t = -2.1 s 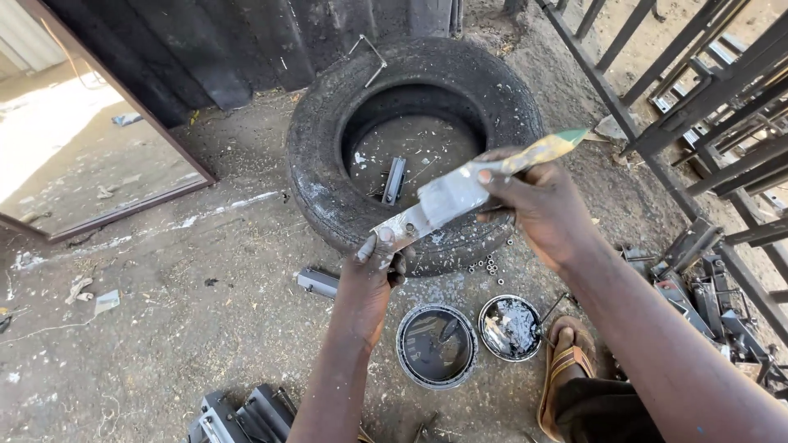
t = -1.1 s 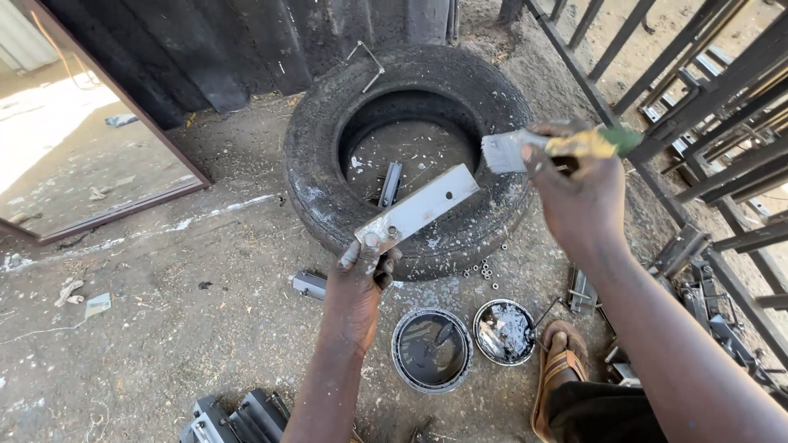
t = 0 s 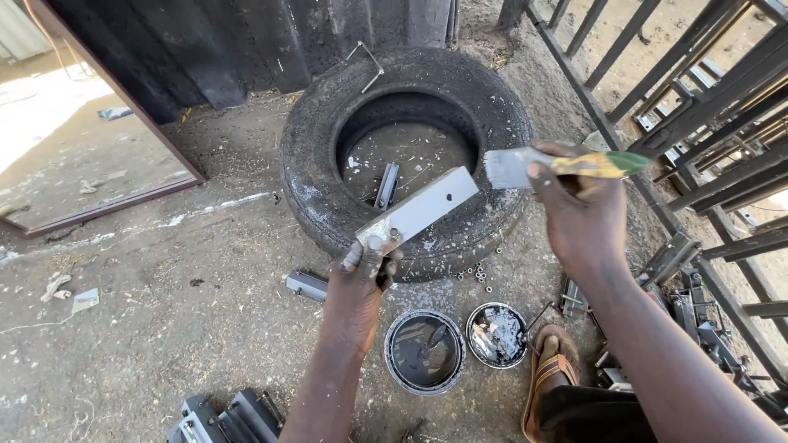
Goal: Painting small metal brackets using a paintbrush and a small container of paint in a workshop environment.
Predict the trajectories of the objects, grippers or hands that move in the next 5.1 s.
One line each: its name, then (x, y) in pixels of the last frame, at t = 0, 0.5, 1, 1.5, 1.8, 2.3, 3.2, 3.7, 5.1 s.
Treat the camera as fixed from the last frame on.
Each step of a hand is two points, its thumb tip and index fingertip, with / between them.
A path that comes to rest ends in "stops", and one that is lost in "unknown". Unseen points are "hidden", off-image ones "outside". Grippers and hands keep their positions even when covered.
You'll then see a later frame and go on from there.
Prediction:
paintbrush with yellow and green handle: (560, 165) (513, 182) (521, 175) (503, 192) (512, 183) (524, 195) (429, 333) (440, 342) (509, 187)
metal angle bracket with holes: (417, 210) (452, 237) (458, 232) (443, 238) (442, 230) (415, 221) (365, 200) (373, 197) (440, 227)
left hand: (376, 238)/(395, 246) (415, 264)/(420, 252) (412, 273)/(421, 253) (410, 265)/(418, 246) (413, 263)/(418, 246) (383, 264)/(382, 247) (350, 240)/(350, 238) (355, 241)/(352, 224) (413, 252)/(414, 240)
right hand: (537, 183)/(539, 161) (489, 192)/(487, 188) (493, 187)/(492, 171) (480, 209)/(472, 197) (495, 207)/(492, 200) (506, 213)/(501, 200) (415, 342)/(429, 362) (430, 347)/(433, 351) (494, 201)/(488, 205)

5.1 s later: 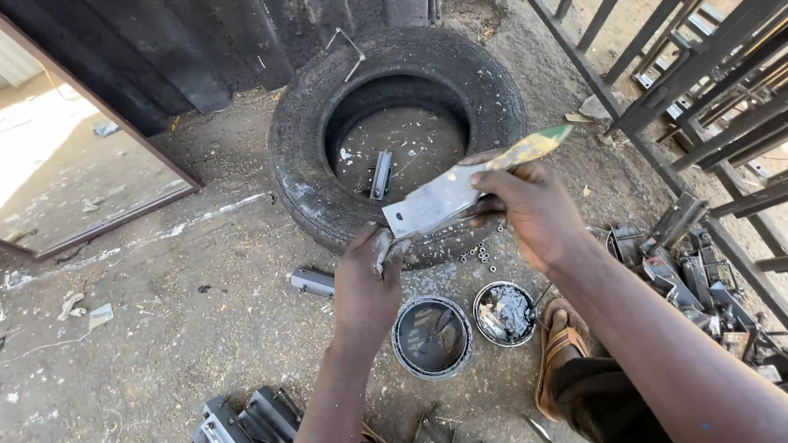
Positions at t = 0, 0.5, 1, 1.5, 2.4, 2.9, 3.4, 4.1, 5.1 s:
paintbrush with yellow and green handle: (492, 166) (485, 168) (501, 168) (548, 141) (555, 146) (520, 159) (499, 188) (517, 164) (530, 158)
metal angle bracket with holes: (428, 214) (420, 211) (413, 209) (416, 206) (421, 208) (433, 213) (444, 229) (449, 230) (408, 205)
left hand: (402, 243)/(404, 229) (391, 247)/(397, 231) (377, 252)/(385, 235) (377, 259)/(382, 232) (384, 259)/(391, 235) (389, 251)/(399, 242) (407, 251)/(413, 235) (415, 261)/(416, 248) (367, 240)/(375, 229)
right hand: (479, 183)/(473, 188) (468, 181)/(459, 172) (484, 190)/(466, 163) (528, 156)/(517, 151) (542, 157)/(529, 157) (512, 176)/(505, 164) (498, 214)/(477, 195) (511, 177)/(504, 171) (505, 179)/(496, 155)

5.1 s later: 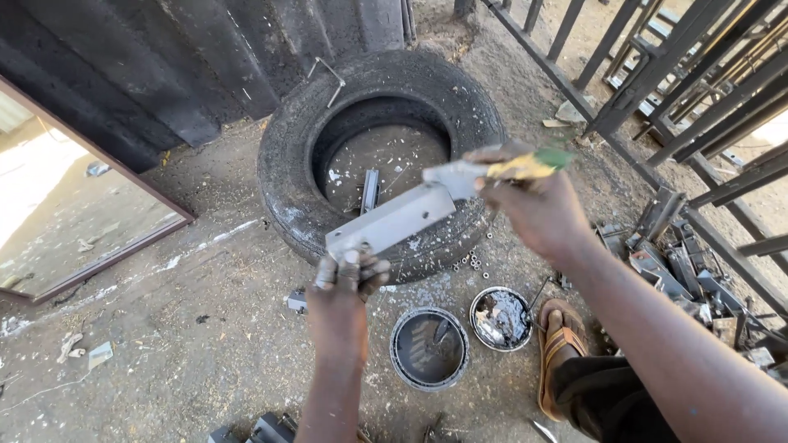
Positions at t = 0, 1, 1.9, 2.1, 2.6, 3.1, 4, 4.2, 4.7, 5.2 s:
paintbrush with yellow and green handle: (499, 171) (493, 162) (489, 172) (479, 182) (495, 183) (435, 273) (410, 280) (468, 231) (442, 327) (425, 336)
metal angle bracket with holes: (392, 223) (392, 224) (384, 254) (398, 257) (435, 271) (412, 270) (384, 263) (364, 246) (331, 250) (304, 253)
left hand: (354, 260)/(362, 249) (359, 257)/(372, 252) (359, 275)/(364, 269) (377, 282)/(377, 270) (419, 287)/(427, 291) (403, 280)/(409, 276) (384, 294)/(387, 305) (340, 291)/(339, 282) (311, 270)/(323, 272) (286, 267)/(297, 292)
right hand: (478, 192)/(467, 171) (487, 188)/(475, 168) (481, 195)/(477, 185) (469, 199)/(474, 211) (474, 186)/(458, 189) (456, 265)/(422, 258) (419, 281)/(398, 269) (451, 223)/(469, 249) (442, 335)/(440, 324) (419, 345)/(432, 352)

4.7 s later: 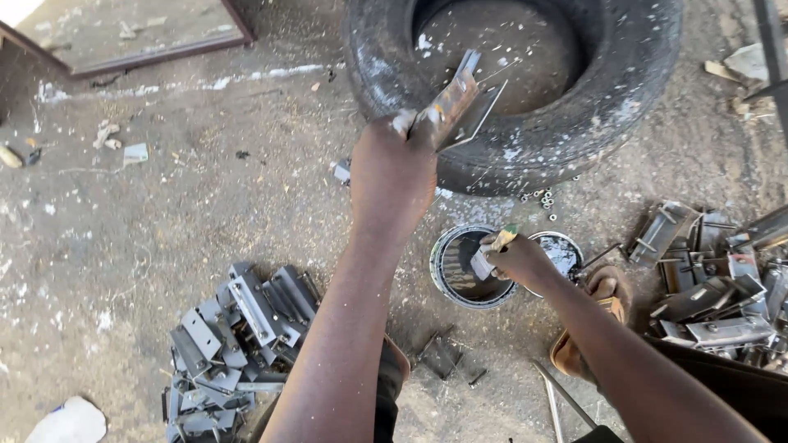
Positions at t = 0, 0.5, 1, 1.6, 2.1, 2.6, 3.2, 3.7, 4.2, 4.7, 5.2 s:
paintbrush with yellow and green handle: (495, 249) (473, 251) (499, 253) (691, 116) (649, 121) (633, 128) (637, 128) (702, 86) (778, 51) (733, 76) (654, 116)
metal angle bracket with holes: (461, 111) (437, 99) (471, 99) (516, 115) (550, 116) (547, 120) (556, 122) (564, 131) (555, 108) (577, 115) (571, 93)
left hand: (430, 127)/(433, 138) (403, 111)/(410, 147) (432, 125)/(422, 113) (471, 146)/(453, 130) (491, 158)/(478, 159) (487, 154)/(488, 170) (486, 162)/(490, 164) (499, 165)/(504, 161) (479, 145)/(488, 143) (503, 155)/(505, 154) (491, 141)/(493, 136)
right hand: (495, 257)/(492, 246) (464, 257)/(473, 269) (489, 250)/(493, 259) (666, 114)/(655, 115) (624, 134)/(608, 144) (593, 138)/(576, 149) (605, 134)/(584, 140) (679, 93)/(662, 103) (748, 45)/(724, 54) (701, 75)/(678, 84) (633, 117)/(611, 108)

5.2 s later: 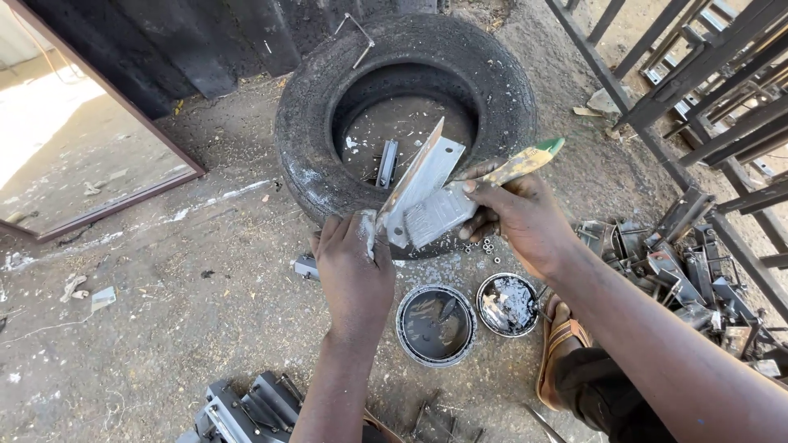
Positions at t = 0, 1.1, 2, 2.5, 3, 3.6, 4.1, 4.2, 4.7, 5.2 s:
paintbrush with yellow and green handle: (483, 185) (450, 256) (504, 180) (555, 135) (474, 227) (509, 172) (496, 164) (516, 154) (490, 187) (546, 135)
metal angle bracket with holes: (421, 182) (411, 193) (439, 203) (445, 199) (408, 204) (437, 229) (443, 226) (439, 226) (447, 232) (432, 210)
left hand: (375, 228)/(377, 224) (370, 242)/(374, 237) (399, 240)/(402, 240) (397, 240)/(401, 232) (371, 242)/(376, 240) (391, 254)/(398, 249) (375, 244)/(389, 241) (377, 239)/(386, 243) (377, 249)/(391, 244) (395, 247)/(401, 240)
right hand: (465, 190)/(457, 184) (467, 210)/(457, 192) (494, 206)/(497, 178) (526, 155)/(520, 140) (459, 249)/(445, 230) (499, 192)/(489, 174) (496, 190)/(488, 172) (505, 172)/(500, 162) (505, 182)/(501, 173) (530, 149)/(520, 143)

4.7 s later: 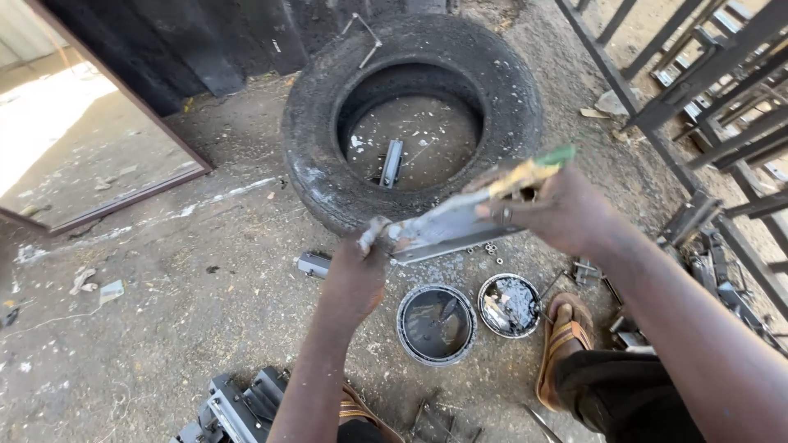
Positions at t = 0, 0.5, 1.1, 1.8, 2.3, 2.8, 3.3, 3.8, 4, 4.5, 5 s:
paintbrush with yellow and green handle: (492, 191) (549, 140) (562, 136) (442, 296) (437, 308) (518, 219) (482, 193) (523, 172) (552, 149) (537, 190) (552, 180)
metal angle bracket with holes: (449, 234) (434, 213) (435, 217) (393, 219) (370, 216) (389, 214) (436, 224) (432, 213) (423, 207) (413, 210) (431, 222)
left hand: (380, 250)/(394, 245) (397, 248)/(404, 241) (374, 233)/(379, 235) (359, 240)/(362, 230) (333, 227)/(337, 216) (343, 234)/(351, 221) (381, 234)/(392, 231) (366, 234)/(380, 228) (358, 232)/(373, 227) (350, 220)/(364, 223) (363, 228)/(375, 227)
right hand: (508, 186)/(504, 177) (533, 154)/(523, 148) (545, 153)/(543, 142) (444, 307)/(450, 304) (429, 318)/(439, 322) (521, 222)/(521, 223) (476, 215)/(468, 194) (508, 189)/(501, 173) (523, 179)/(515, 165) (535, 207)/(520, 192) (534, 208)/(523, 194)

